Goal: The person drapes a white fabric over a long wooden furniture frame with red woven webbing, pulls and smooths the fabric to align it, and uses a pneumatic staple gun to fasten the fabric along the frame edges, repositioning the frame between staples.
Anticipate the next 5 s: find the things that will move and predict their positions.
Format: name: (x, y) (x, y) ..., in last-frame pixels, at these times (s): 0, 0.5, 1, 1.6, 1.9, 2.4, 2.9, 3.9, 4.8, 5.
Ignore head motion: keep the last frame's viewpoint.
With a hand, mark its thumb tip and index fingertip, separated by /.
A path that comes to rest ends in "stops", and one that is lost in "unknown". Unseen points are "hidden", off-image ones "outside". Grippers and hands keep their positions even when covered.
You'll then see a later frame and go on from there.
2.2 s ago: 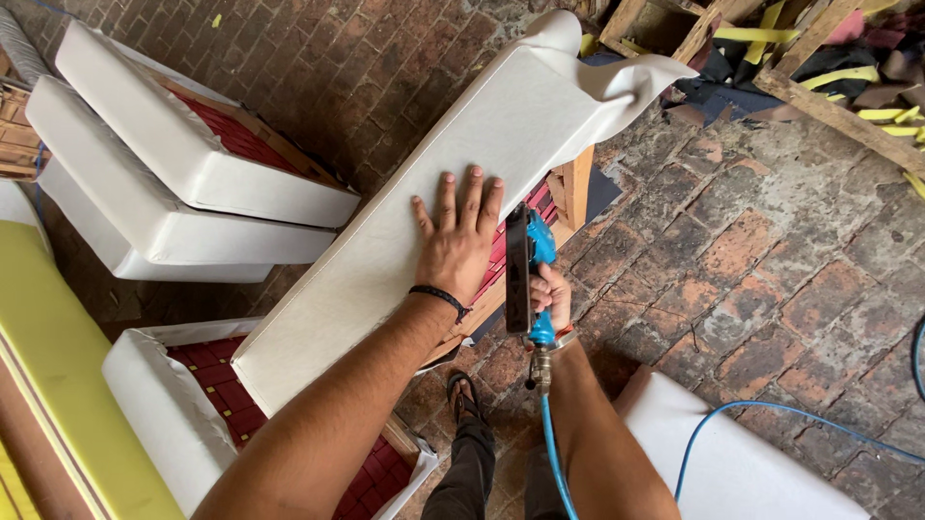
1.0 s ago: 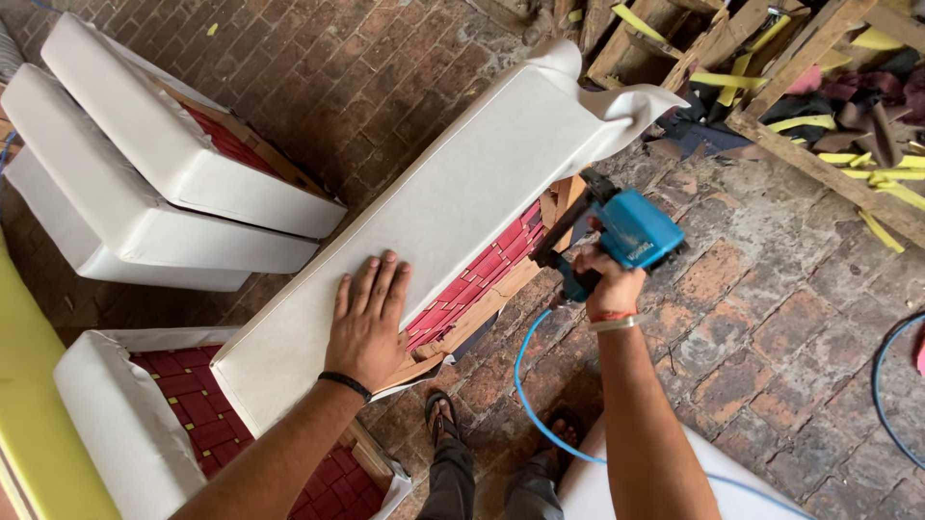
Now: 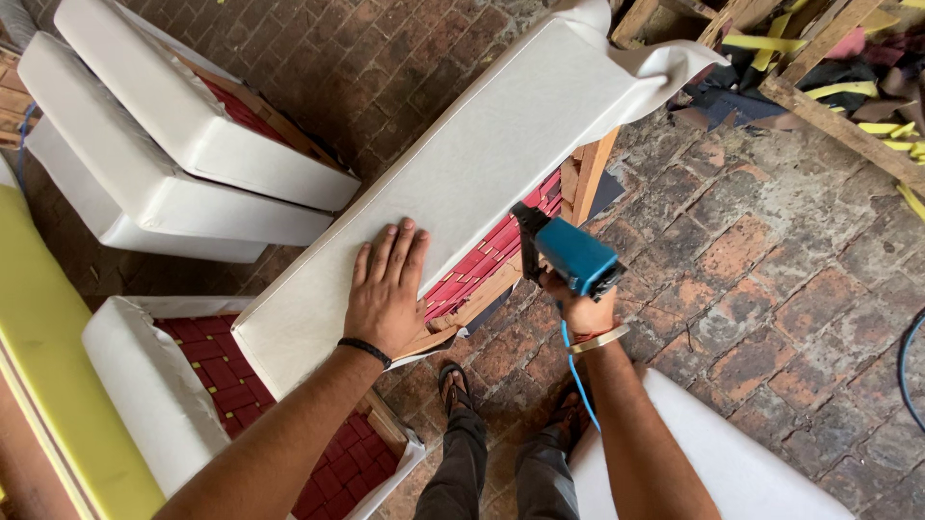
wooden frame with red webbing and white fabric cover: (451, 202) (455, 197) (449, 216) (440, 210) (440, 214) (445, 214) (441, 217) (443, 220) (453, 223) (451, 222)
blue pneumatic staple gun: (564, 256) (519, 305) (527, 150) (489, 154) stops
blue air hose: (581, 387) (536, 427) (852, 243) (748, 231) stops
left hand: (418, 298)/(418, 230) (411, 298)/(416, 233) (417, 300)/(420, 236) (419, 306)/(411, 243) (421, 307)/(410, 244) (423, 309)/(413, 246) (422, 308)/(411, 246) (432, 306)/(429, 253) (458, 293)/(474, 282) (458, 291)/(473, 279)
right hand: (545, 277)/(558, 256) (503, 326)/(516, 301) (530, 190)/(494, 147) (590, 150)/(578, 156) (583, 151)/(578, 161) (578, 150)/(589, 160) (583, 162)/(580, 158) (593, 154)/(573, 156) (581, 162)/(573, 172) (587, 169)/(577, 175)

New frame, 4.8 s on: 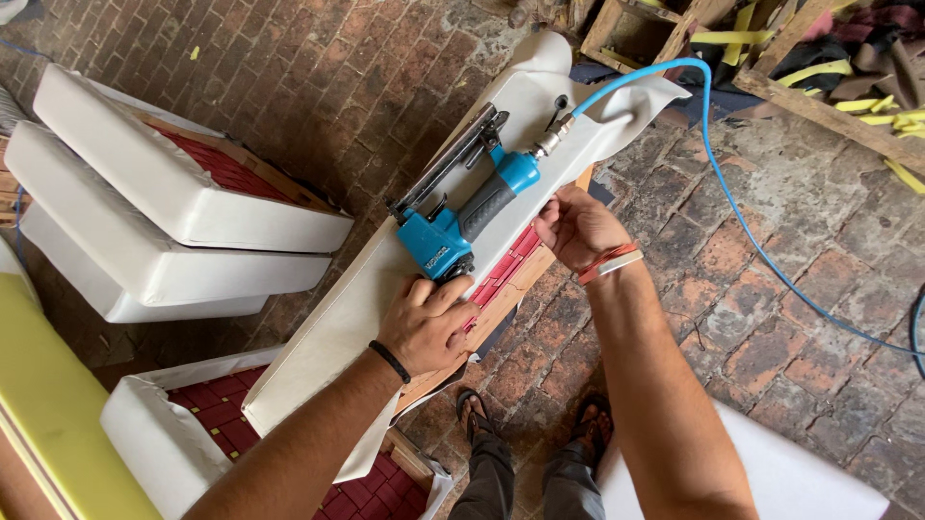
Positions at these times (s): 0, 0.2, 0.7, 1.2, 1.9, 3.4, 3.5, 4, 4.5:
wooden frame with red webbing and white fabric cover: (441, 260) (438, 260) (440, 259) (438, 251) (443, 240) (438, 253) (439, 251) (434, 268) (449, 265)
left hand: (455, 327)/(469, 315) (455, 325)/(468, 312) (458, 324)/(469, 312) (464, 321)/(473, 308) (469, 311)/(476, 300) (395, 404)/(372, 361) (396, 400)/(385, 367) (378, 422)/(342, 340) (378, 422)/(338, 338)
right hand: (557, 185)/(551, 195) (564, 190)/(555, 198) (559, 190)/(557, 197) (567, 188)/(564, 198) (525, 281)/(533, 294) (384, 384)/(391, 394) (379, 382)/(395, 391) (389, 381)/(407, 394) (416, 390)/(405, 390)

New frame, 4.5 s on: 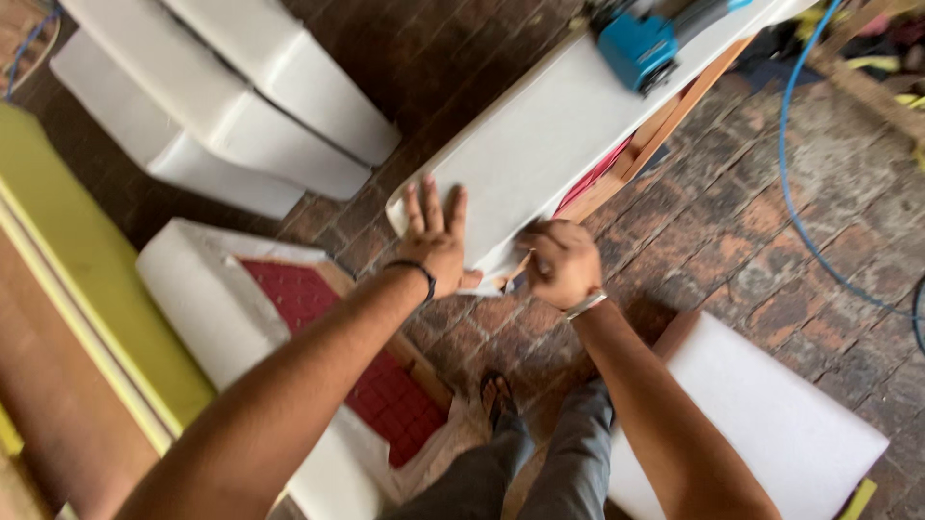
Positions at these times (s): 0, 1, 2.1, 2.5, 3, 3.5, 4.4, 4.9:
wooden frame with red webbing and white fabric cover: (607, 108) (602, 93) (557, 156) (558, 152) (555, 146) (559, 137) (554, 135) (554, 146)
blue pneumatic staple gun: (653, 36) (618, 138) (504, 311) (516, 314) (513, 299) (532, 305) (503, 302) (494, 319)
blue air hose: (785, 173) (794, 216) (690, 302) (662, 330) stops
left hand: (477, 281)/(457, 185) (461, 269)/(447, 173) (451, 280)/(435, 178) (456, 272)/(438, 176) (459, 273)/(429, 180) (474, 246)/(483, 179) (465, 249)/(479, 191) (450, 229)/(475, 207)
right hand: (535, 241)/(529, 236) (599, 159)/(607, 151) (498, 319)/(504, 304) (518, 281)/(503, 290) (518, 280)/(506, 286) (565, 284)/(532, 299) (512, 288)/(507, 301) (498, 305)/(483, 310)

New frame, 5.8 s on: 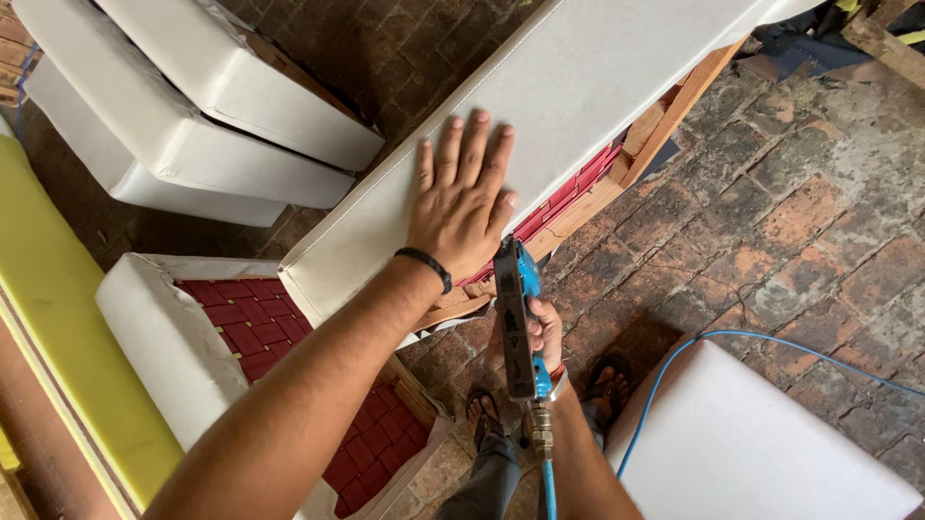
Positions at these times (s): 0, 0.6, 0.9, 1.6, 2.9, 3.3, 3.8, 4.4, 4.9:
wooden frame with red webbing and white fabric cover: (549, 123) (526, 121) (538, 131) (537, 129) (509, 124) (506, 125) (526, 113) outside outside
blue pneumatic staple gun: (520, 318) (615, 278) (751, 219) outside outside hidden hidden hidden hidden
blue air hose: (701, 337) (823, 310) outside outside outside hidden hidden hidden hidden
left hand: (512, 189)/(501, 124) (469, 160)/(452, 116) (473, 171)/(456, 125) (581, 120)/(537, 62) (632, 81)/(598, 37) (516, 177)/(470, 153) (381, 271)/(330, 296) (404, 169)/(352, 186) outside
right hand: (534, 300)/(519, 307) (632, 271)/(618, 289) (768, 217)/(722, 223) outside outside (584, 85)/(542, 59) (537, 189)/(473, 132) (544, 135)/(548, 131) (515, 73)/(527, 24)

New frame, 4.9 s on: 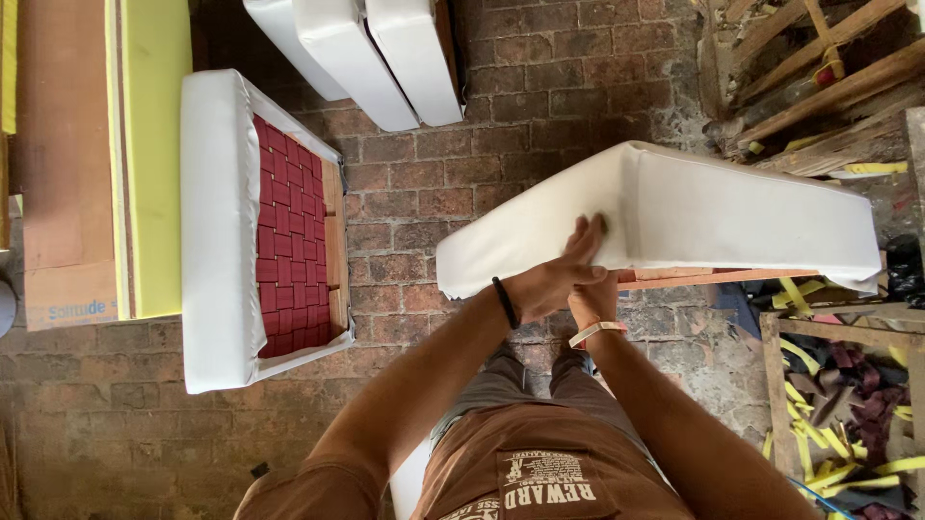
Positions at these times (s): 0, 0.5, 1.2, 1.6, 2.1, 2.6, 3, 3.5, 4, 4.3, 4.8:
wooden frame with red webbing and white fabric cover: (650, 224) (637, 210) (527, 209) (440, 202) (372, 241) (356, 264) (341, 264) (429, 190) (474, 190) (498, 195) (505, 207)
left hand: (605, 269)/(585, 219) (510, 262)/(528, 254) (324, 323)/(348, 315) (293, 294)/(307, 296) (349, 262)/(342, 280) (376, 254)/(364, 264) (449, 238)/(427, 230) (433, 279)/(370, 250) (473, 295)/(430, 257) (376, 330)/(341, 332) (418, 361)/(391, 320)
right hand: (562, 257)/(592, 226) (558, 249)/(576, 239) (615, 186)/(619, 185) (602, 125)/(583, 140) (538, 146)/(523, 176) (452, 187)/(440, 206) (370, 206)/(365, 160) (529, 66)/(521, 32) (559, 89)/(558, 49) (479, 167)/(498, 113) (463, 342)/(442, 293)

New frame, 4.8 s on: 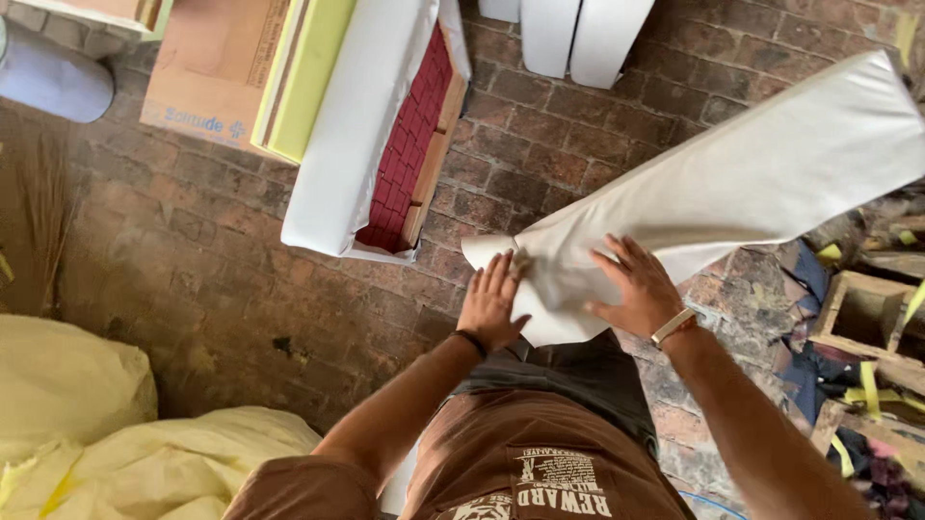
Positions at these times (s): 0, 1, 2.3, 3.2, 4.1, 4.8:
wooden frame with red webbing and white fabric cover: (701, 195) (730, 198) (708, 222) (700, 231) (650, 259) (671, 241)
left hand: (522, 312)/(511, 261) (533, 248)/(521, 223) (556, 305)/(563, 307) (562, 333)/(551, 324) (598, 323)/(629, 294) (559, 333)/(610, 296)
right hand: (583, 313)/(583, 256) (565, 202)/(572, 201) (582, 318)/(575, 305) (563, 331)/(574, 327) (552, 349)/(560, 347) (617, 399)/(625, 395)

